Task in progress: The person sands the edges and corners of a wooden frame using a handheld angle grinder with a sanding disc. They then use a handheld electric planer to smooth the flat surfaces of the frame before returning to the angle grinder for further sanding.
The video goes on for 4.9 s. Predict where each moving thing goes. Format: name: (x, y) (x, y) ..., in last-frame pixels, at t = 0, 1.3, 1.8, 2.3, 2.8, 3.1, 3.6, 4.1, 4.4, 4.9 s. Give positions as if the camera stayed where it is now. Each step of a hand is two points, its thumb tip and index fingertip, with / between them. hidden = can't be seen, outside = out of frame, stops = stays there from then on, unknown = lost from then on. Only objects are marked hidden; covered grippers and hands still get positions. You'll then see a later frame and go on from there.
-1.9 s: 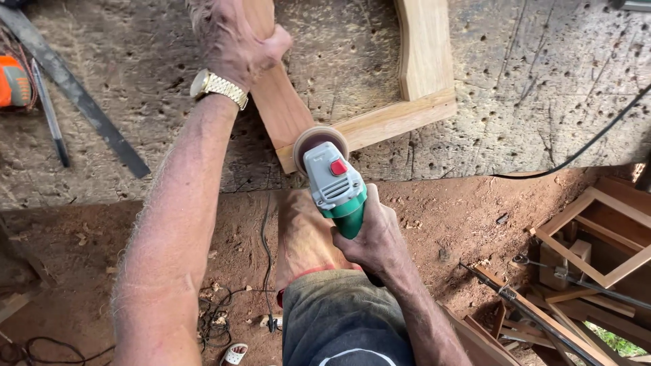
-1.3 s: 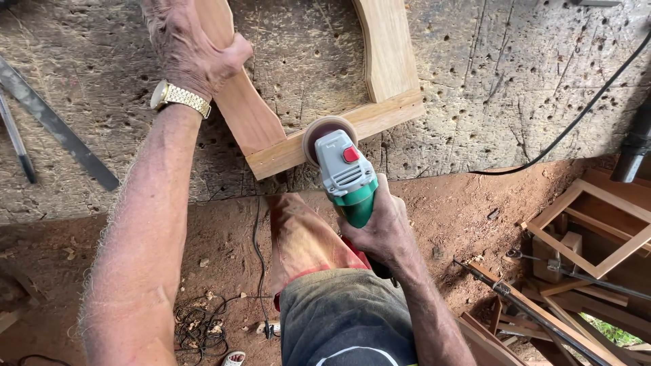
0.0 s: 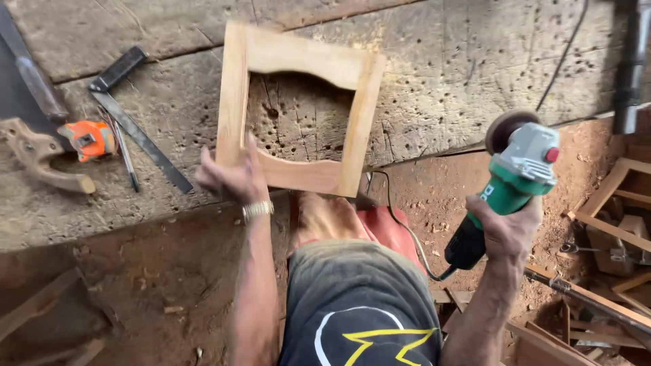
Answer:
wooden frame with curved inner rails: (300, 112) (300, 114) (307, 122) (303, 113) (305, 115) (306, 113) (307, 113) (307, 111) (307, 113) (316, 123)
green angle grinder with sanding disc: (506, 188) (527, 206) (523, 204) (514, 200) (509, 201) (508, 202) (509, 200) (509, 200) (510, 206) (535, 207)
left hand: (251, 135)/(211, 146) (294, 155)/(281, 137) (304, 157)/(292, 140) (302, 151)/(292, 136) (304, 152)/(293, 134) (307, 151)/(296, 137) (307, 150)/(294, 128) (306, 150)/(296, 131) (300, 147)/(292, 130) (288, 172)/(292, 148)
right hand: (471, 195)/(507, 173) (488, 214)/(522, 186) (484, 213)/(517, 185) (478, 209)/(510, 180) (475, 209)/(506, 182) (473, 209)/(505, 183) (474, 209)/(505, 182) (474, 209)/(505, 180) (477, 211)/(509, 182) (503, 213)/(535, 186)

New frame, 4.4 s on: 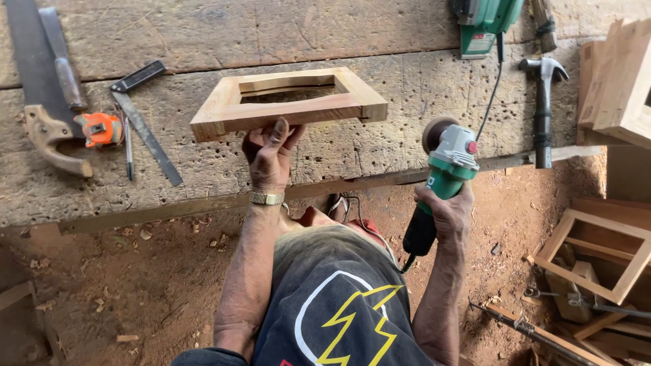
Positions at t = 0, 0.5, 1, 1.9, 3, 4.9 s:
wooden frame with curved inner rails: (289, 101) (299, 112) (277, 125) (306, 98) (305, 116) (380, 66)
green angle grinder with sanding disc: (444, 183) (461, 185) (472, 188) (463, 188) (439, 178) (242, 150)
left hand: (282, 123)/(277, 115) (271, 142)/(276, 134) (263, 183)/(246, 191) (242, 140)/(248, 95) (265, 102)/(246, 66) unknown
right hand: (419, 187)/(442, 167) (438, 189)/(462, 171) (447, 191)/(472, 173) (441, 191)/(465, 173) (413, 187)/(440, 166) (248, 155)/(240, 150)

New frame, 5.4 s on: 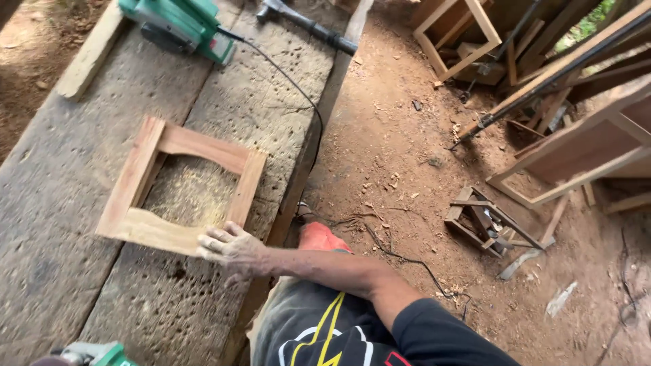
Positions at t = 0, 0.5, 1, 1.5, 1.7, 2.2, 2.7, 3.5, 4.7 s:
wooden frame with curved inner rails: (185, 189) (197, 208) (244, 215) (203, 239) (212, 229) (220, 220) (203, 241) (202, 243) (235, 224)
green electric planer: (178, 22) (178, 22) (178, 22) (219, 139) (255, 225) (262, 299) (258, 299) (225, 304) (175, 316)
right hand: (226, 287)/(196, 256) (270, 255)/(245, 246) (152, 106)/(143, 105) (180, 131)/(208, 149) (226, 228)/(245, 233) (253, 315)/(273, 307) (269, 324)/(271, 314) (236, 329)/(237, 320) (192, 336)/(192, 320)

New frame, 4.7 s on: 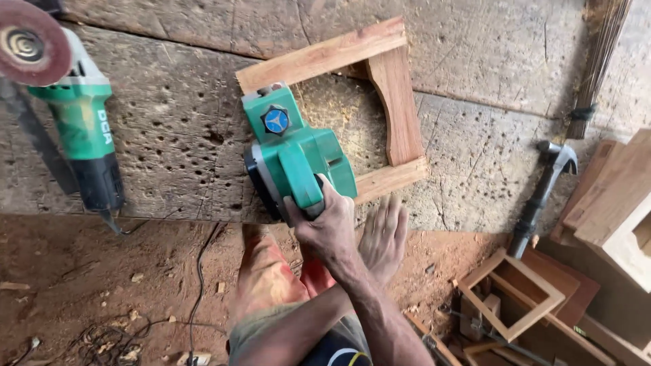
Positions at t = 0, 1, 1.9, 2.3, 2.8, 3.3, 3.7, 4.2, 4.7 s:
wooden frame with curved inner rails: (338, 120) (343, 138) (343, 122) (342, 127) (337, 122) (335, 117) (337, 117) (326, 128) (348, 133)
green electric planer: (297, 161) (267, 106) (337, 257) (328, 235) (316, 209) (309, 176) (302, 141) (297, 141) (297, 126)
left hand: (402, 241)/(399, 209) (407, 199)/(400, 173) (241, 71)/(230, 94) (209, 71)/(238, 54) (197, 59)/(234, 55) (191, 52)/(234, 48) (181, 47)/(228, 38) (296, 247)/(302, 233) (317, 250)/(319, 228)
right hand: (286, 200)/(305, 190) (258, 140)/(273, 120) (336, 300)/(342, 295) (324, 278)/(333, 276) (309, 251)/(318, 249) (297, 213)/(307, 211) (290, 180)/(301, 177) (288, 173)/(302, 173) (287, 158)/(300, 158)

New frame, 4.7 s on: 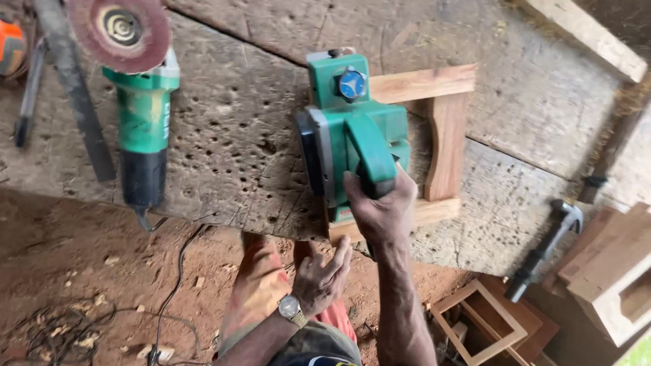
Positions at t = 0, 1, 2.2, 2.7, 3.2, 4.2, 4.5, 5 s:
green electric planer: (354, 140) (394, 302) (351, 212) (342, 173) (338, 162) (335, 103) (430, 224) (602, 137)
left hand: (341, 264)/(349, 243) (357, 224)/(365, 135) (279, 83)/(301, 52) (265, 102)/(280, 60) (344, 274)/(347, 259) (346, 281)/(348, 255) (324, 278)/(333, 245) unknown
right hand: (347, 175)/(361, 177) (398, 348)/(404, 351) (348, 257)/(358, 258) (344, 211)/(354, 206) (346, 199)/(360, 190) (349, 157)/(374, 141) (467, 279)/(482, 260) (643, 163)/(644, 166)

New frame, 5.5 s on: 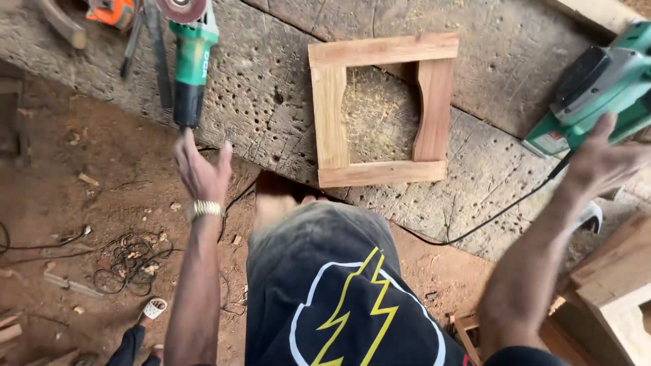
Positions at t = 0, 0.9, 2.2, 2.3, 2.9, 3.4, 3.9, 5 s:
wooden frame with curved inner rails: (381, 110) (383, 108) (353, 102) stops
green angle grinder with sanding disc: (192, 59) (203, 53) (357, 285) (350, 274) (324, 234) (291, 195) (259, 173) (298, 189)
left hand: (229, 145)/(186, 128) (222, 100)/(184, 83) (285, 284)/(315, 273) (282, 279)/(312, 262) (261, 254)/(288, 231) (267, 251)/(274, 211) (270, 232)/(266, 203) (299, 247)/(299, 223)

